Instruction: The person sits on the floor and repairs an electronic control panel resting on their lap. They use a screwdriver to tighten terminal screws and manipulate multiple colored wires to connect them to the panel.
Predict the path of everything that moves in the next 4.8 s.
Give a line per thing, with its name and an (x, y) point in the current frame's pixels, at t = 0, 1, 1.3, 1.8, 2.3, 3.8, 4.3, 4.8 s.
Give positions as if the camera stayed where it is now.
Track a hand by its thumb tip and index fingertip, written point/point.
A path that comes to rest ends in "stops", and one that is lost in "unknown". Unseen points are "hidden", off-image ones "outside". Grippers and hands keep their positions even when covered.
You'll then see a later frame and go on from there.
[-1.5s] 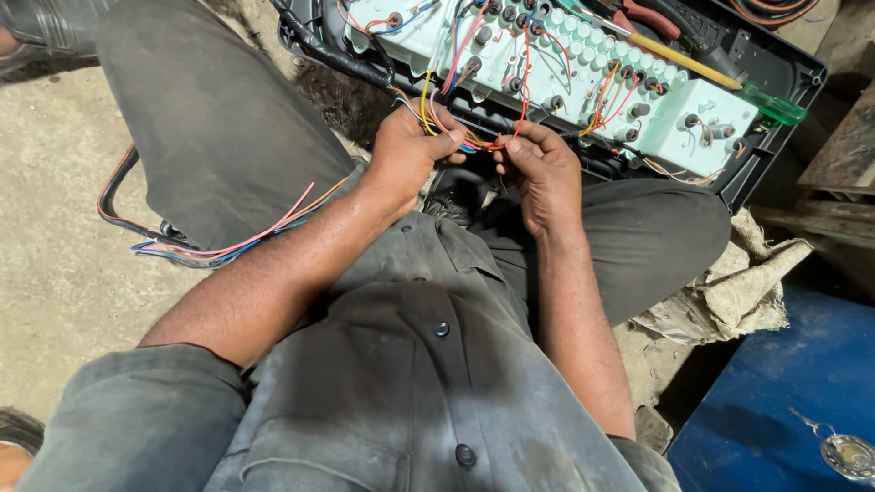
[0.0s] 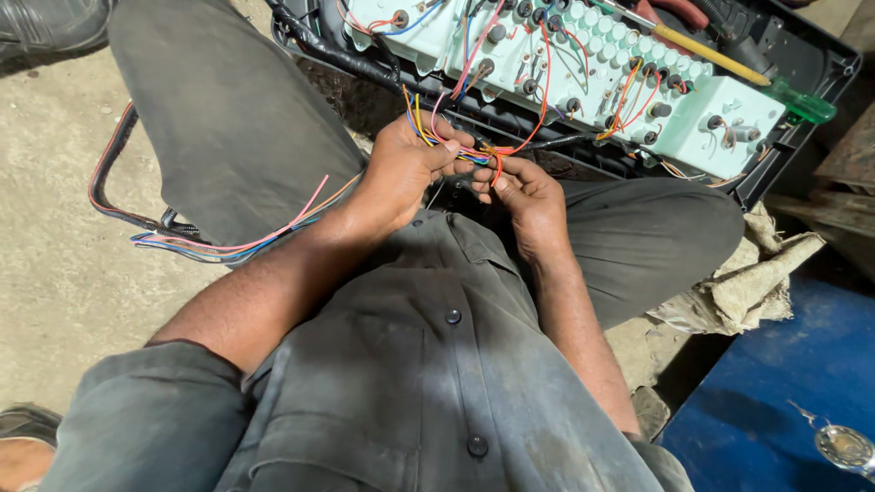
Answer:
bundle of multicolored wires: (477, 156) (495, 157) (493, 155) (493, 158) (491, 155) (501, 154) (505, 147) (508, 147)
short blue wire: hidden hidden hidden hidden hidden (574, 50) (579, 52) outside
left hand: (452, 142)/(451, 133) (491, 167)/(489, 151) (486, 162)/(488, 147) (485, 164)/(494, 148) (486, 164)/(494, 150) (499, 173)/(505, 156) (500, 170)/(502, 161) (506, 170)/(503, 163)
right hand: (496, 177)/(489, 161) (498, 177)/(495, 164) (499, 180)/(506, 161) (515, 169)/(511, 164) (525, 157)/(511, 172) (551, 110)/(558, 91) (563, 60)/(585, 41) (630, 18)/(623, 26)

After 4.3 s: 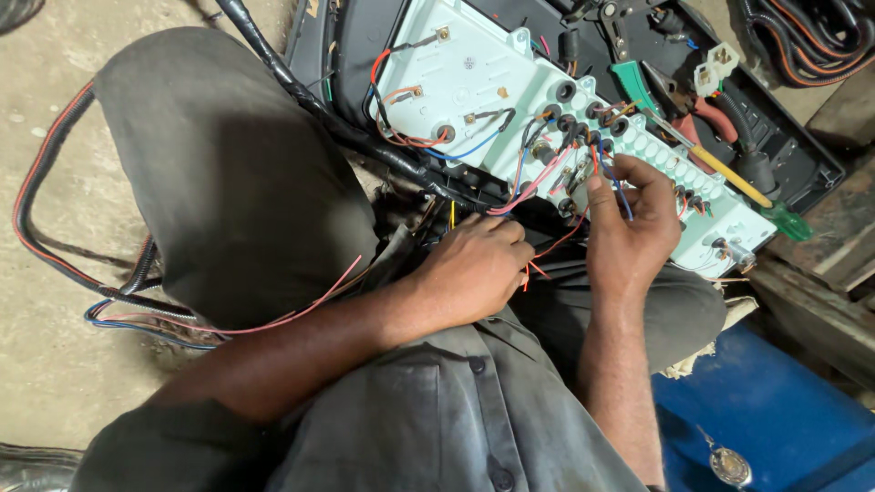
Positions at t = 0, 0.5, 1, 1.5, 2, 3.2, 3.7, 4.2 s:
bundle of multicolored wires: (528, 264) (532, 267) (529, 266) (527, 267) (525, 266) (521, 230) (520, 229) (504, 229)
short blue wire: (618, 190) (647, 145) (644, 171) (644, 171) (644, 171) (644, 171) (644, 171) hidden
short red wire: (616, 168) (619, 167) (621, 166) (624, 168) (600, 182) (570, 171) (567, 171) hidden
left hand: (517, 278)/(519, 265) (524, 282)/(520, 270) (525, 287)/(517, 270) (524, 283)/(514, 266) (522, 277)/(516, 262) (518, 223)/(511, 216) (516, 227)/(504, 221) (538, 182)/(561, 170)
right hand: (595, 178)/(620, 163) (667, 151)/(657, 151) (636, 196)/(638, 179) (633, 194)/(633, 185) (600, 212)/(597, 205) (565, 196)/(553, 193) (559, 197)/(552, 201) (556, 179)/(553, 176)

